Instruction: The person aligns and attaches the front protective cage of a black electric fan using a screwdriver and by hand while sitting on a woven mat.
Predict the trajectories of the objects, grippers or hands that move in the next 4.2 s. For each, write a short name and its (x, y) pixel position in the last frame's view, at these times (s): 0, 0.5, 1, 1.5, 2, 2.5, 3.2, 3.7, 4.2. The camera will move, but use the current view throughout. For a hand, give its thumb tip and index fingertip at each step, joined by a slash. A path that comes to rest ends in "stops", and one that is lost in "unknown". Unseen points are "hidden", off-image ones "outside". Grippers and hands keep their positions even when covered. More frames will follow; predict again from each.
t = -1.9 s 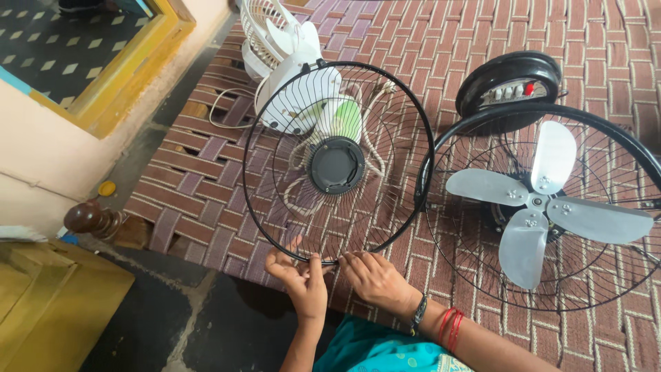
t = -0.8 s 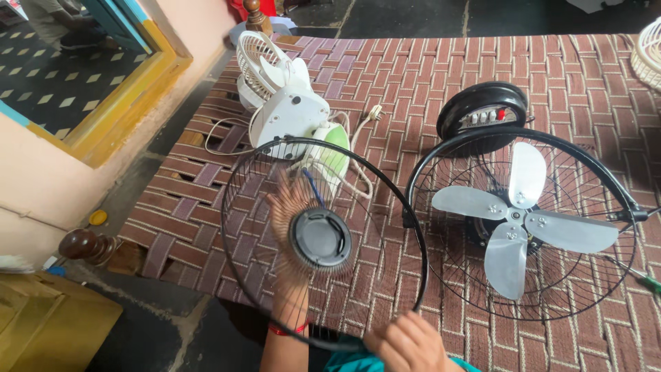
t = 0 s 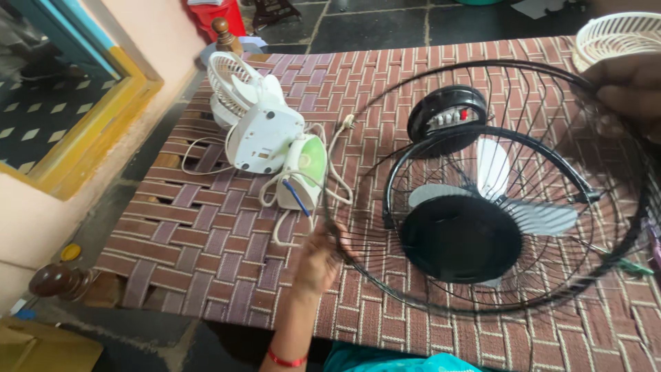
black wire front fan cage: (475, 207) (482, 222) (486, 207) (482, 212) (483, 216) (479, 218) (476, 220) (488, 220) (488, 220)
left hand: (338, 237)/(342, 230) (389, 261)/(391, 259) (401, 253)/(404, 256) (399, 261)/(403, 260) (398, 265)/(403, 267) (397, 266)/(402, 267) (396, 265)/(390, 262) (405, 265)/(401, 259) (405, 267)/(405, 262)
right hand: (605, 91)/(592, 93) (518, 133)/(510, 140) (501, 132)/(495, 138) (502, 135)/(495, 136) (503, 137)/(500, 132) (500, 138)/(497, 135) (499, 138)/(496, 134) (509, 141)/(505, 136) (547, 159)/(544, 157)

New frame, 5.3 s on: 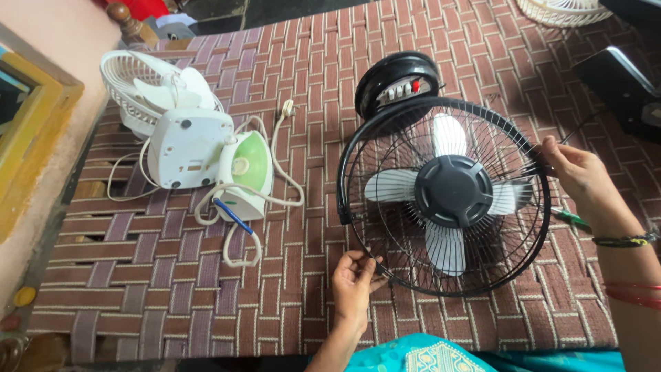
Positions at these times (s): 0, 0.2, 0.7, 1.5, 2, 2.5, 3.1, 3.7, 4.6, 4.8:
black wire front fan cage: (452, 193) (453, 193) (456, 193) (441, 189) (442, 191) (441, 190) (433, 191) (435, 190) (447, 189) (444, 189)
right hand: (546, 143)/(535, 152) (538, 155)/(531, 153) (555, 169)/(540, 174) (550, 224)/(544, 211) (541, 238)/(539, 223) (550, 235)/(539, 222) (549, 239)/(539, 226) (556, 202)/(545, 198) (549, 205)/(549, 199) (549, 203)/(545, 197)

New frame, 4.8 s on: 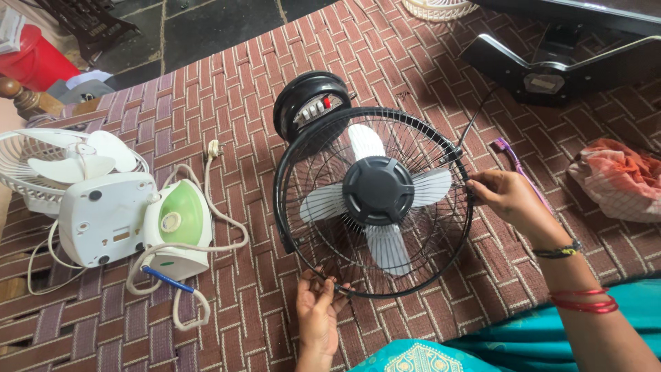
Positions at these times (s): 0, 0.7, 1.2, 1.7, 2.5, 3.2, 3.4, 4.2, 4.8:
black wire front fan cage: (377, 193) (324, 198) (324, 199) (318, 198) (337, 197) (341, 195) (344, 195) (354, 207) (357, 207)
black electric fan with silver blades: (358, 170) (331, 174) (332, 172) (331, 170) (335, 172) (332, 177) (335, 180) stops
left hand: (328, 281)/(320, 270) (255, 259)/(255, 249) (256, 262)/(253, 248) (251, 264)/(248, 250) (263, 264)/(261, 251) (273, 262)/(263, 245) (271, 264)/(260, 246) (275, 269)/(264, 249) (276, 268)/(265, 248)
right hand: (469, 184)/(466, 179) (431, 225)/(426, 218) (431, 218)/(424, 217) (431, 217)/(425, 210) (421, 205)/(431, 191) (379, 134)/(378, 126) (305, 127)/(306, 121) (293, 127)/(305, 132) (311, 124)/(320, 122)

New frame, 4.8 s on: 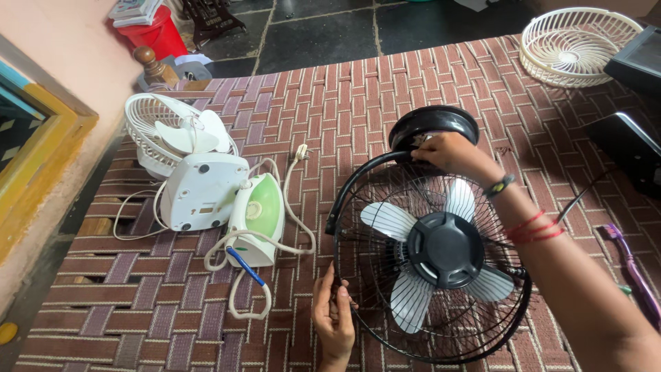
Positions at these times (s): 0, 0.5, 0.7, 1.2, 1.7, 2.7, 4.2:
black wire front fan cage: (442, 251) (444, 258) (445, 260) (437, 258) (435, 258) (435, 257) (427, 253)
right hand: (411, 153)/(417, 154) (436, 163)/(433, 152) (468, 166)/(468, 169) (525, 205)/(514, 216) (523, 234)/(515, 220) (531, 262)/(523, 249) (522, 258)/(517, 253)

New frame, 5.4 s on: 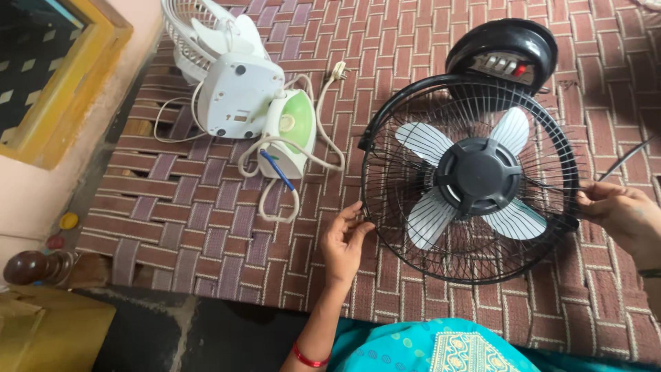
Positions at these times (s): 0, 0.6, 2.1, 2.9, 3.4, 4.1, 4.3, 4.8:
black wire front fan cage: (476, 178) (480, 180) (458, 174) (455, 169) (451, 169) stops
left hand: (368, 225)/(356, 205) (409, 264)/(406, 264) (402, 260)/(392, 246) (400, 253)/(392, 244) (401, 253)/(391, 245) (470, 273)/(478, 278) stops
right hand: (584, 199)/(575, 189) (585, 205)/(577, 196) (540, 243)/(539, 235) (540, 237)/(543, 232) (542, 239)/(540, 230) (536, 239)/(532, 227) stops

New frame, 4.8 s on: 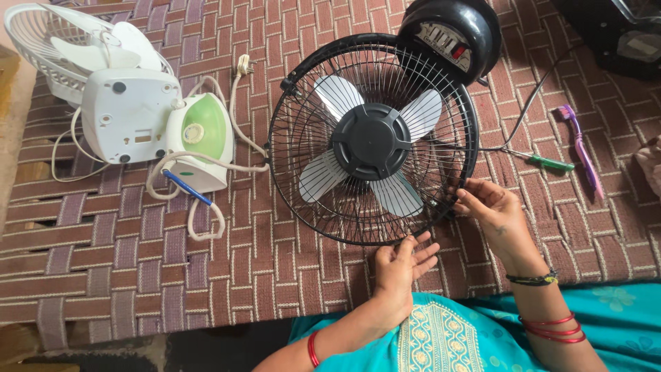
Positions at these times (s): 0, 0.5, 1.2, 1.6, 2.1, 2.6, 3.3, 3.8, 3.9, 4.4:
black wire front fan cage: (371, 143) (367, 141) (365, 142) (362, 141) (365, 141) (369, 143) (372, 154) (381, 156) (389, 153) (382, 155)
left hand: (408, 238)/(420, 242) (408, 234)/(416, 237) (408, 233)/(422, 246) (442, 216)/(438, 174) (300, 134)/(273, 109) (258, 129)/(269, 112) (288, 148)/(275, 119) (273, 152)/(288, 151) (281, 161)/(290, 155) (300, 179)/(296, 184)
right hand: (464, 195)/(461, 184) (460, 190)/(459, 181) (454, 188)/(456, 183) (458, 190)/(459, 183) (461, 190)/(466, 177) (465, 189)/(468, 176) (270, 72)/(278, 55) (290, 76)/(312, 75) (285, 74)/(307, 76) (287, 81)/(307, 84)

